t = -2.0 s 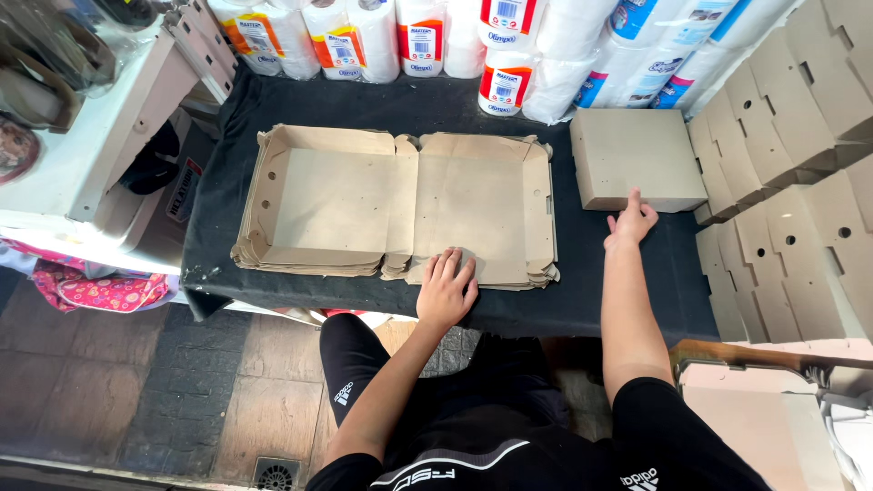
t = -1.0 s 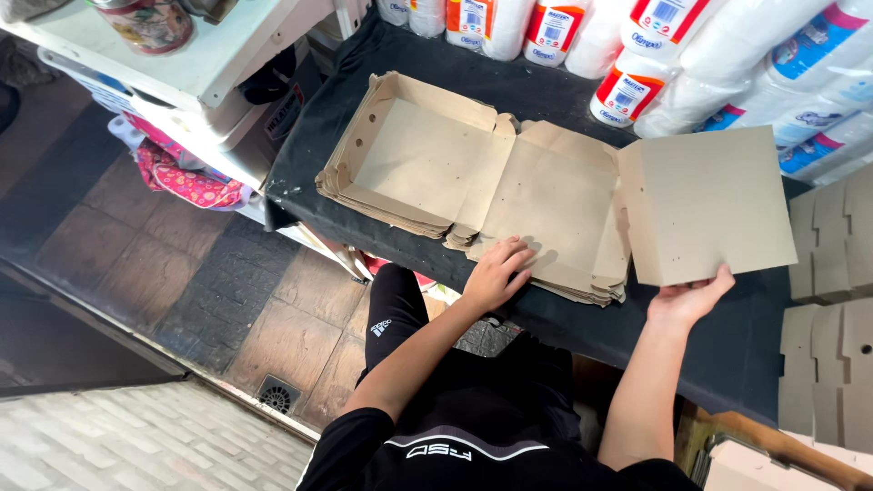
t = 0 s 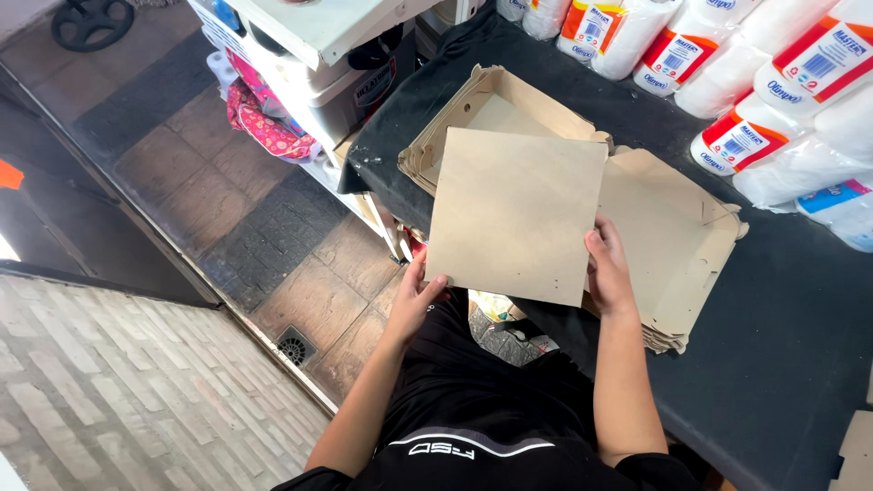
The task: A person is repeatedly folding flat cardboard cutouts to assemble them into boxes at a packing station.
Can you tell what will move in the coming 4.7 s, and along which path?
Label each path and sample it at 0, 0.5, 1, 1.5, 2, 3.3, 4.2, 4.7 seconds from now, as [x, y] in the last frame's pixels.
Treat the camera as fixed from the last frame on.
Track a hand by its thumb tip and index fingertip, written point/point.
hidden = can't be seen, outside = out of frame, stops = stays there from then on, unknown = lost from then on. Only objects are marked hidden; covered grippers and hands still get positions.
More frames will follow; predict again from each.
brown cardboard pizza box: [517, 214] [503, 216] [516, 219] [564, 218] [606, 242] [629, 255] [645, 255] [649, 259]
left hand: [443, 277]/[430, 245] [431, 278]/[412, 249] [449, 283]/[423, 247] [483, 289]/[469, 251] [531, 327]/[507, 243] [564, 278]/[565, 240] [592, 275]/[587, 232] [580, 284]/[594, 234]
right hand: [590, 231]/[583, 212] [578, 238]/[579, 220] [586, 250]/[593, 231] [627, 271]/[647, 242] [731, 287]/[698, 253] [690, 269]/[768, 264] [621, 287]/[628, 290] [571, 287]/[587, 278]

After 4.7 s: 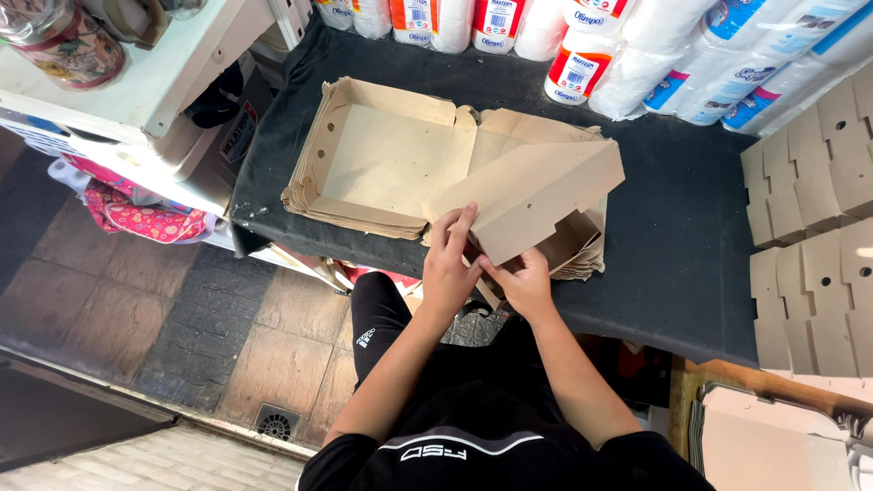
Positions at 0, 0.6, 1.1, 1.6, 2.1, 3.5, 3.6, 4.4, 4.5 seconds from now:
left hand: [484, 254]/[472, 206] [478, 257]/[478, 210] [481, 256]/[483, 213] [481, 257]/[483, 214] [484, 261]/[490, 215] [468, 254]/[466, 208] [467, 248]/[458, 205] [473, 254]/[462, 213] [476, 257]/[467, 214]
right hand: [479, 259]/[488, 245] [484, 251]/[492, 240] [483, 251]/[488, 238] [485, 255]/[484, 242] [486, 261]/[490, 224] [532, 254]/[545, 235] [560, 239]/[567, 225] [624, 185]/[627, 181] [627, 183]/[630, 181]

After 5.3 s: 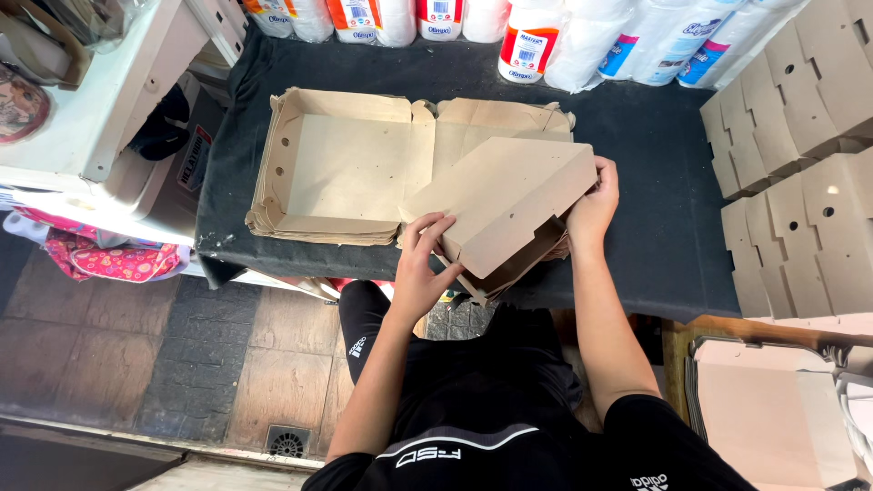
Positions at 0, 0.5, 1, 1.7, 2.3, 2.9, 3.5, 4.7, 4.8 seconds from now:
left hand: [463, 264]/[453, 218] [484, 276]/[474, 230] [501, 286]/[494, 237] [479, 264]/[456, 211] [469, 259]/[450, 212] [489, 265]/[465, 219] [466, 263]/[477, 220] [494, 256]/[506, 241] [495, 267]/[498, 233]
right hand: [580, 163]/[584, 163] [597, 165]/[592, 165] [598, 169]/[595, 170] [589, 161]/[601, 159] [588, 161]/[597, 157] [604, 149]/[596, 158] [608, 151]/[595, 154] [586, 150]/[597, 145] [596, 150]/[601, 150]

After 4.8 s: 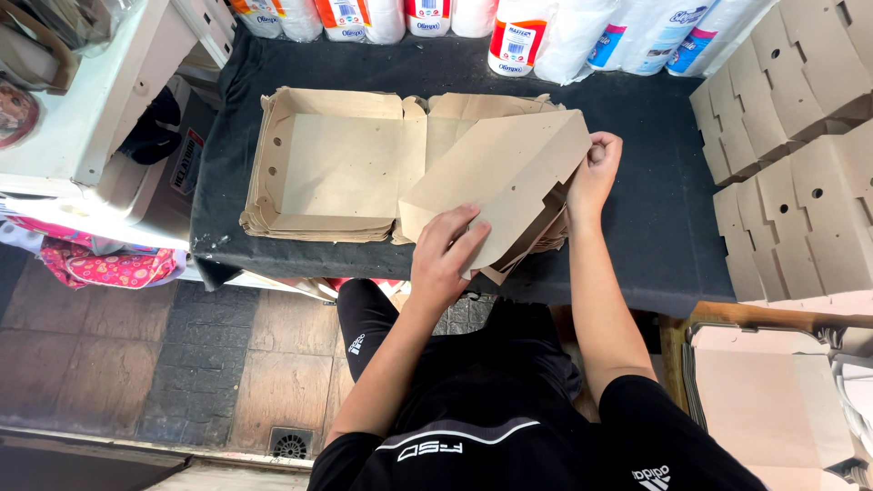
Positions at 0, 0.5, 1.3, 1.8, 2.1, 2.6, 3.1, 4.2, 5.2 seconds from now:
brown cardboard pizza box: [496, 188] [500, 189] [471, 163] [449, 157] [440, 156] [439, 162] stops
left hand: [487, 257]/[490, 223] [480, 229]/[474, 209] [380, 163]/[376, 160] [439, 221]/[438, 210] [475, 282]/[484, 260] [508, 279]/[503, 278] [538, 280]/[530, 274] [540, 270]/[536, 269] [495, 287]/[491, 287]
right hand: [585, 139]/[590, 139] [569, 146]/[579, 133] [502, 156]/[523, 105] [460, 172]/[457, 129] [484, 191]/[478, 159] [552, 209]/[551, 193] [571, 237]/[581, 221] [580, 194]/[595, 181] [554, 254]/[549, 255]

